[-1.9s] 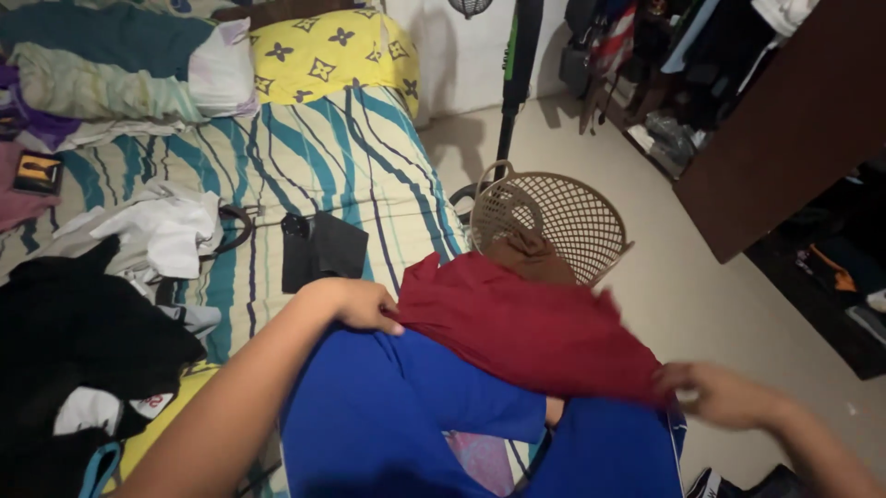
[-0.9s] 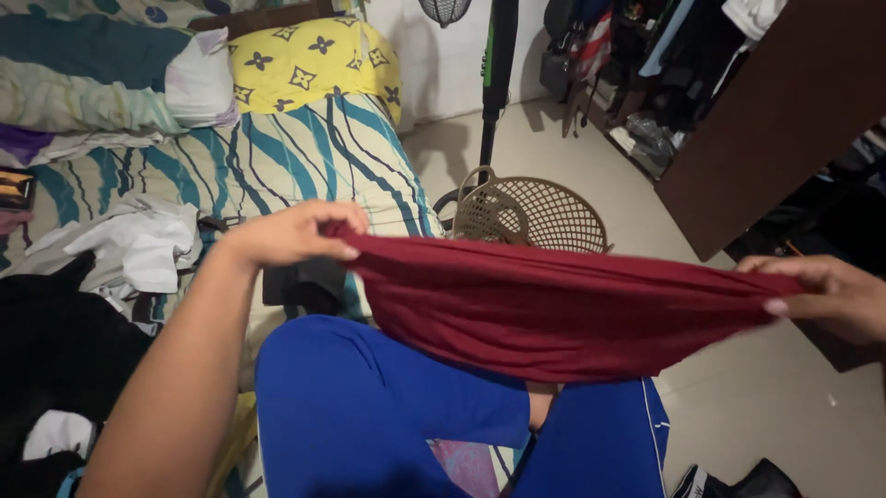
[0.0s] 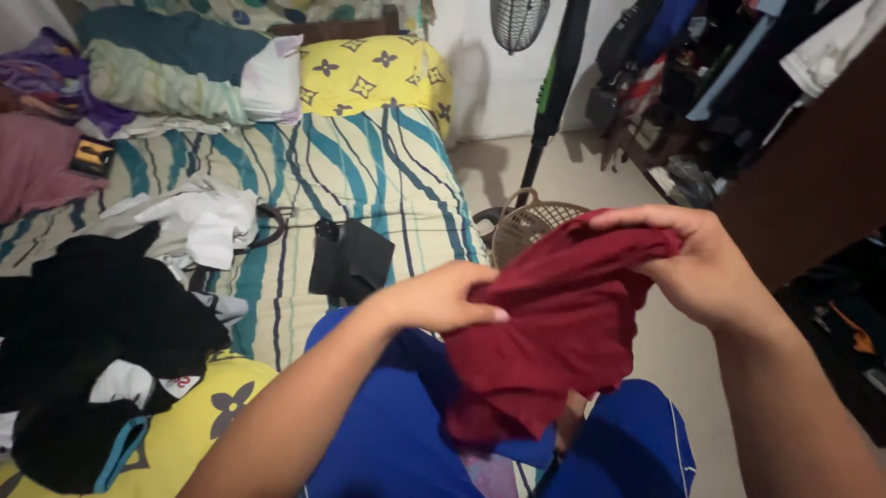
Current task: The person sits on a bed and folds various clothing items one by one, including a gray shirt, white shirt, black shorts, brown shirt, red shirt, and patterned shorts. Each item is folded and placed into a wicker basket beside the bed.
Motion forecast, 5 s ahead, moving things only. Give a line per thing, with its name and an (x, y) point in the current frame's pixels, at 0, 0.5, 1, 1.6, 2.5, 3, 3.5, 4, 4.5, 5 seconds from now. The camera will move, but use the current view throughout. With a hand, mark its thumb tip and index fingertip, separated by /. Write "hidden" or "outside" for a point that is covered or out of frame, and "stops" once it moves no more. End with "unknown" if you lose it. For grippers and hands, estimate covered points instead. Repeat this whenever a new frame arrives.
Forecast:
dark red garment: (554, 325) (511, 274) (563, 277) (553, 271) stops
black socks with white label: hidden hidden hidden hidden outside outside outside outside (641, 261) (529, 266)
left hand: (504, 320)/(505, 297) (330, 268)/(324, 243) (513, 247)/(523, 226) (531, 257)/(535, 238) outside outside outside outside/(800, 496) (561, 232)/(556, 224) (774, 391)/(775, 380)
right hand: (621, 260)/(597, 226) (511, 278)/(495, 231) (616, 215)/(599, 183) (619, 289)/(620, 252) outside outside outside outside (719, 288)/(723, 272) (758, 443)/(763, 436)

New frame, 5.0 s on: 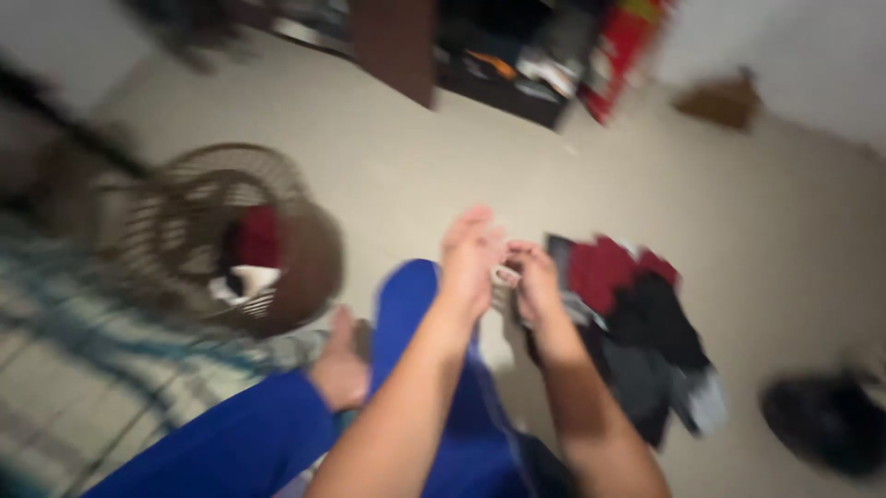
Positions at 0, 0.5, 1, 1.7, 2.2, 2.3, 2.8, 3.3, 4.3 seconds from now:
dark gray patterned shorts: hidden (671, 379) (622, 335) (325, 251) hidden outside outside outside outside
left hand: (476, 226)/(475, 211) (587, 315)/(577, 314) (588, 326)/(607, 266) (240, 267)/(218, 202) outside outside outside outside outside
right hand: (511, 256)/(511, 247) (619, 389)/(631, 380) (657, 338)/(662, 330) (486, 88)/(471, 77) (18, 261)/outside (97, 417)/(49, 404) outside outside (133, 274)/(127, 288)

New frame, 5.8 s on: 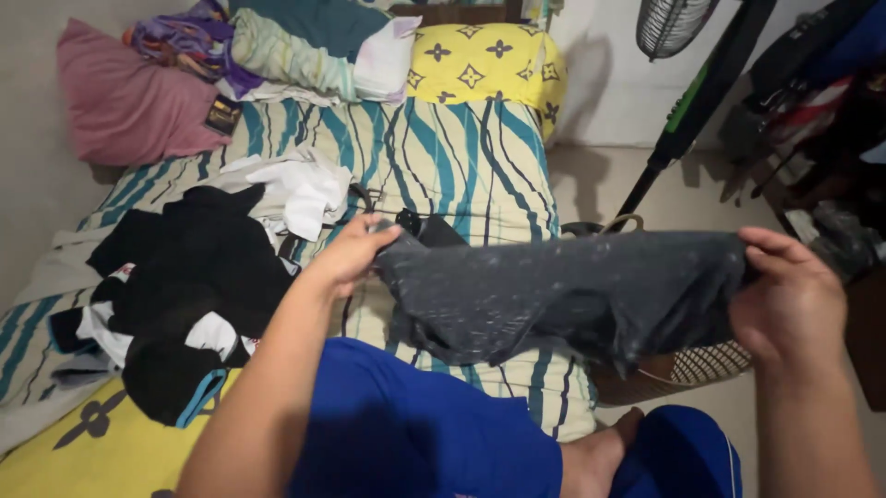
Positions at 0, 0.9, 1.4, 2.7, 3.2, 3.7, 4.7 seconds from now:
dark red garment: (637, 325) (637, 325) (637, 325) (637, 325) (617, 285) (641, 315) (641, 315)
dark gray patterned shorts: (561, 293) (563, 320) (562, 348) (505, 328) (505, 328) (513, 318) (542, 321)
left hand: (396, 229)/(383, 218) (434, 234)/(440, 251) (538, 347)/(538, 296) (553, 298)/(550, 288) (585, 308)/(589, 300) (489, 277)/(466, 274) (504, 295)/(504, 294)
right hand: (757, 252)/(751, 237) (700, 241)/(683, 258) (591, 301)/(585, 280) (638, 298)/(633, 297) (621, 295)/(638, 281) (551, 318)/(557, 322) (581, 336)/(572, 328)

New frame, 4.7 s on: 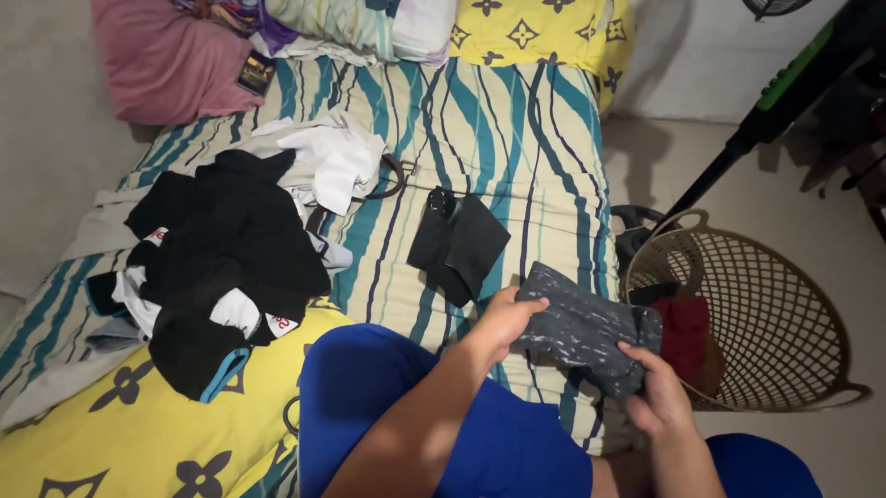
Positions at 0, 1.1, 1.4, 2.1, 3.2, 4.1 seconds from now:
dark gray patterned shorts: (584, 329) (584, 334) (583, 334) (628, 325) (645, 307) (645, 307)
left hand: (545, 300)/(544, 297) (547, 304)/(549, 299) (547, 305)/(550, 300) (590, 292)/(593, 290) outside outside
right hand: (626, 347)/(614, 336) (628, 352)/(614, 340) (627, 352)/(613, 339) (694, 350)/(681, 327) outside outside

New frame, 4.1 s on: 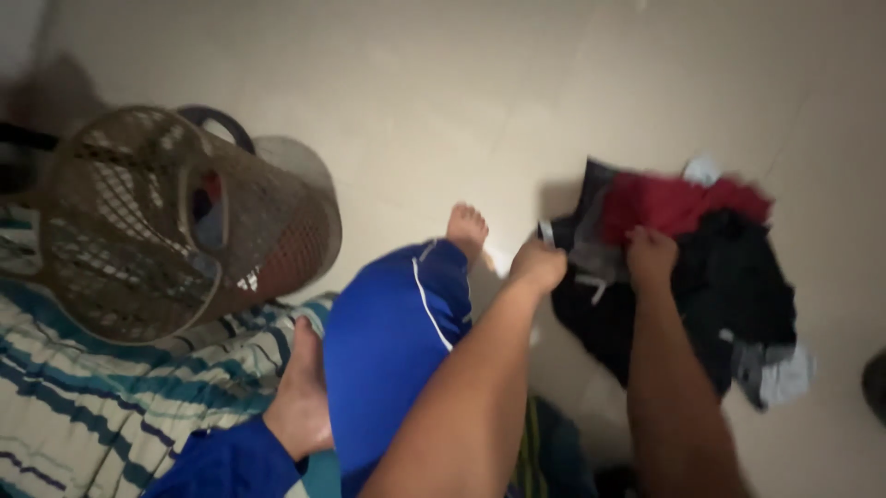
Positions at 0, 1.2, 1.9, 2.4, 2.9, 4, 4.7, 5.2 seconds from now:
red shirt: (664, 205) outside outside outside stops
black shorts: (734, 284) (734, 284) (734, 284) (734, 284) (734, 284) (686, 313) outside outside
left hand: (559, 252)/(551, 255) outside outside outside (521, 256)/(534, 256) (599, 341)/(563, 209) outside outside
right hand: (639, 229)/(635, 227) outside outside outside (552, 255)/(551, 249) outside/(873, 303) unknown

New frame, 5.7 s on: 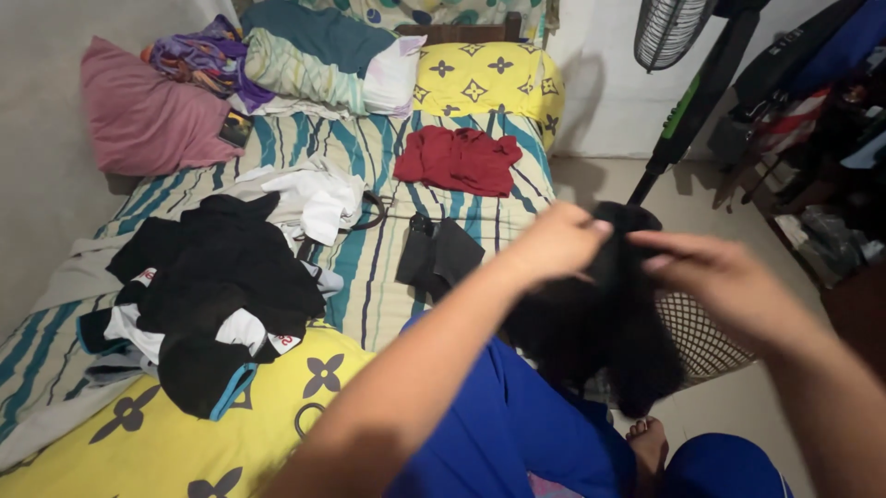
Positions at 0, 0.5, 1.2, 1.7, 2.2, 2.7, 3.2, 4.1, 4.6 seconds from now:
black shorts: (602, 318) (632, 318) (481, 378) (470, 351) (664, 252) (608, 299) stops
light gray underwear: outside outside outside outside outside outside outside outside (729, 424)
left hand: (615, 228)/(602, 251) (599, 264)/(603, 221) (428, 476)/(437, 422) (442, 328)/(408, 303) (630, 193)/(614, 176) (811, 379)/(810, 353) outside outside (731, 371)/(748, 354)
right hand: (663, 262)/(639, 246) (674, 243)/(658, 187) (572, 473)/(536, 439) (492, 348)/(496, 331) (718, 236)/(729, 214) (809, 419)/(820, 412) outside outside (864, 473)/(841, 446)

